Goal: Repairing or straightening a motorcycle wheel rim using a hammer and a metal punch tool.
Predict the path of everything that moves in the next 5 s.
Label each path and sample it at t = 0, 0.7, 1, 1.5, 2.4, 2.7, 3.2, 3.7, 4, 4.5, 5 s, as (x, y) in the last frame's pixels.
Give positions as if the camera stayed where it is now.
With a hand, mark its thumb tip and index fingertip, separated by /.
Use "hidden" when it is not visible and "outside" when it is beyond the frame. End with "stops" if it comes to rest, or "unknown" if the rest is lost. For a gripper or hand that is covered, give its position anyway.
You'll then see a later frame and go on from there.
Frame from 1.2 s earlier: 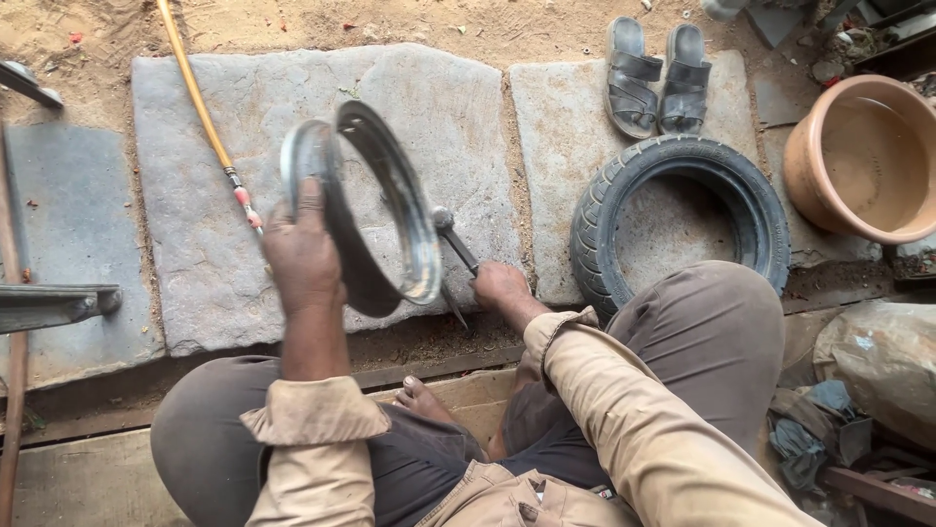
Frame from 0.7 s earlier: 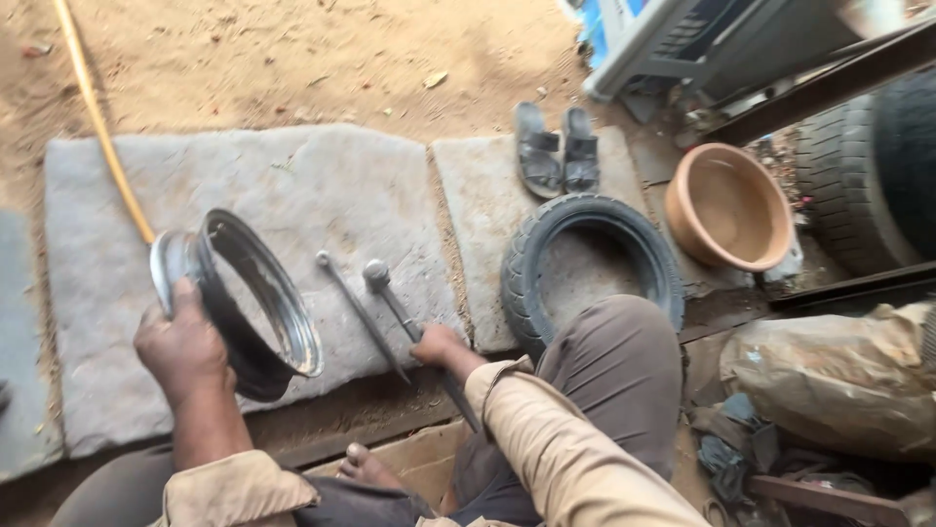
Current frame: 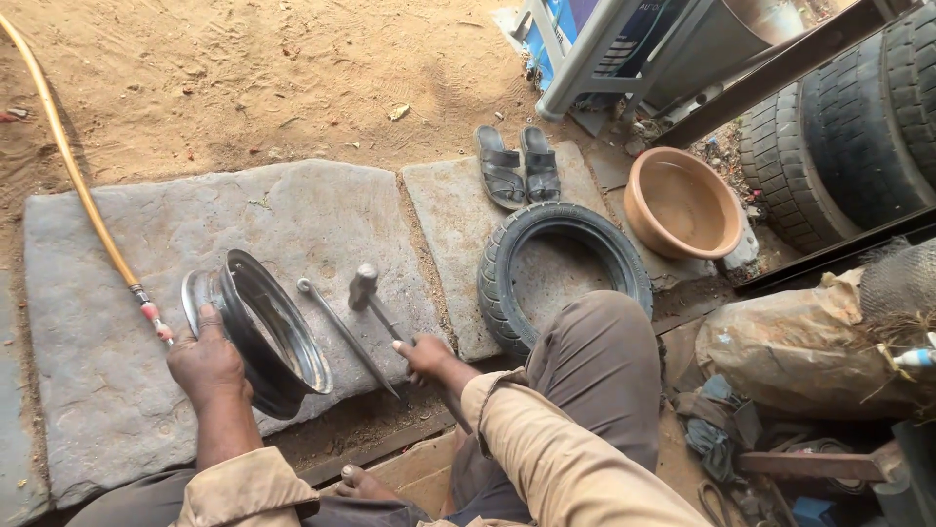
metal wheel rim: (257, 332) (289, 324) (302, 321) (306, 319) (290, 328) (296, 326) (298, 325) (298, 325) (297, 330) stops
steel hammer: (398, 337) (419, 317) (416, 317) (420, 313) (408, 306) (422, 312) stops
left hand: (207, 303)/(219, 309) (231, 297)/(248, 300) (249, 298)/(265, 302) (258, 300)/(272, 302) (260, 293)/(274, 299) (263, 296)/(276, 294) (188, 302)/(242, 313) (187, 311)/(203, 324) (249, 291)/(249, 306) (294, 297)/(290, 300) (304, 306)/(294, 297)
right hand: (394, 344)/(404, 356) (407, 322)/(414, 332) (403, 322)/(412, 331) (421, 333)/(428, 331) (404, 340)/(400, 327) (360, 396)/(360, 373) (366, 376)/(367, 369) (364, 378)/(363, 374) (368, 380)/(362, 376) (376, 379)/(368, 379) (369, 382)/(358, 380)

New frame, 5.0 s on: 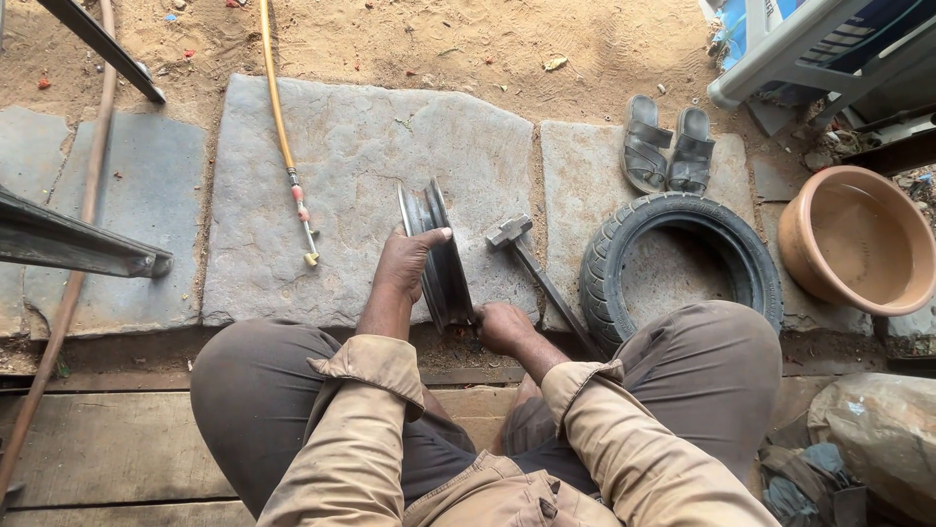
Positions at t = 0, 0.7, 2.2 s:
metal wheel rim: (439, 256) (439, 231) (439, 253)
right hand: (476, 324)/(465, 319) (468, 298)/(463, 290) (484, 324)/(472, 319)

